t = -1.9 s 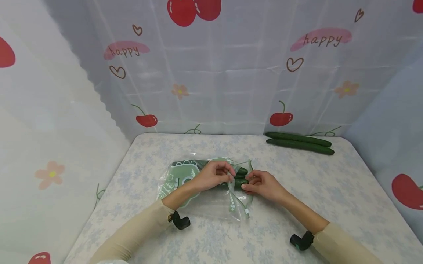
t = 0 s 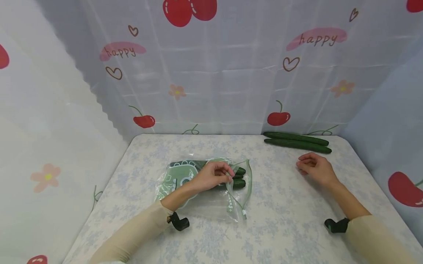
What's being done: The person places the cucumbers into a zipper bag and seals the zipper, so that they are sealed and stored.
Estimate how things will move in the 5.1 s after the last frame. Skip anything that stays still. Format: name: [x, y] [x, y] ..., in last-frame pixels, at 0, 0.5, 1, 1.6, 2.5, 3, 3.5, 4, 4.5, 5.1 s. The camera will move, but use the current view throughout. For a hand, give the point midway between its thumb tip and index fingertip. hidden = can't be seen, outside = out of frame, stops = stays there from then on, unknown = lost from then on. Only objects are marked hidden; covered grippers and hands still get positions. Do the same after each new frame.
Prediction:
green cucumber: [298, 144] [298, 144] [298, 145] [301, 148] [296, 155] [296, 158] [296, 166] [292, 178] [275, 186] [253, 188]
right hand: [299, 162] [326, 146] [330, 150] [330, 153] [325, 167] [327, 169] [333, 179] [332, 189] [314, 194] [292, 190]

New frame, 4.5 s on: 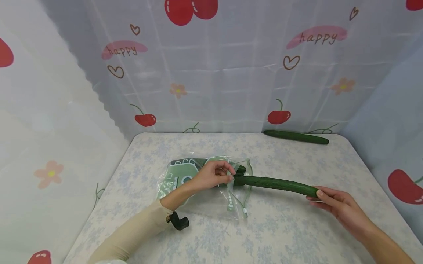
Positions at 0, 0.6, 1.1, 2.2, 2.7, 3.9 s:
green cucumber: [275, 183] [253, 186] [236, 188] [216, 188] [210, 191] [209, 195]
right hand: [314, 191] [292, 188] [273, 187] [250, 187] [246, 191] [254, 190]

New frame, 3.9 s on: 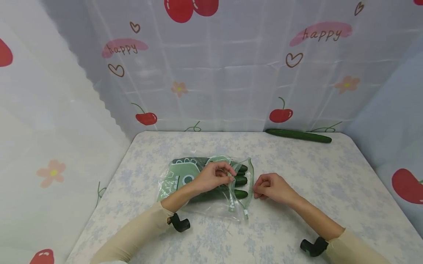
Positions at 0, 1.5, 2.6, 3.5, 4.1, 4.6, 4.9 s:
green cucumber: [299, 135] [297, 134] [301, 140] [299, 145] [301, 144] [300, 153] [298, 159]
right hand: [255, 190] [320, 146] [328, 145] [320, 155] [328, 153] [334, 162] [335, 167]

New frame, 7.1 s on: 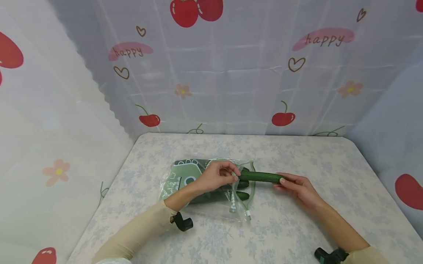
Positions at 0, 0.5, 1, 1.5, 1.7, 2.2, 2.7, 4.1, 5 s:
green cucumber: [243, 175] [230, 175] [225, 177] [221, 178] [219, 177] [211, 179] stops
left hand: [240, 177] [239, 177] [241, 178] [240, 178] [240, 178] [240, 178] [246, 181] [238, 223] [234, 219]
right hand: [279, 178] [263, 176] [253, 176] [260, 179] [259, 180] [253, 181] [262, 184] [251, 230] [250, 226]

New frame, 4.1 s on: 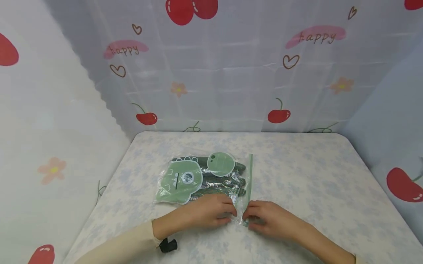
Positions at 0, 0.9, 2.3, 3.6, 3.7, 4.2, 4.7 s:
left hand: [235, 218] [231, 214] [241, 209] [243, 216] stops
right hand: [248, 224] [247, 220] [250, 208] [249, 200] [249, 198] [250, 193] [251, 187]

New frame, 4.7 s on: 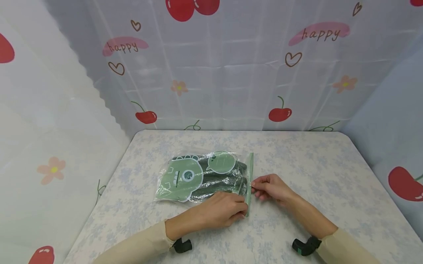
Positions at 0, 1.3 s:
right hand: [252, 185] [254, 157]

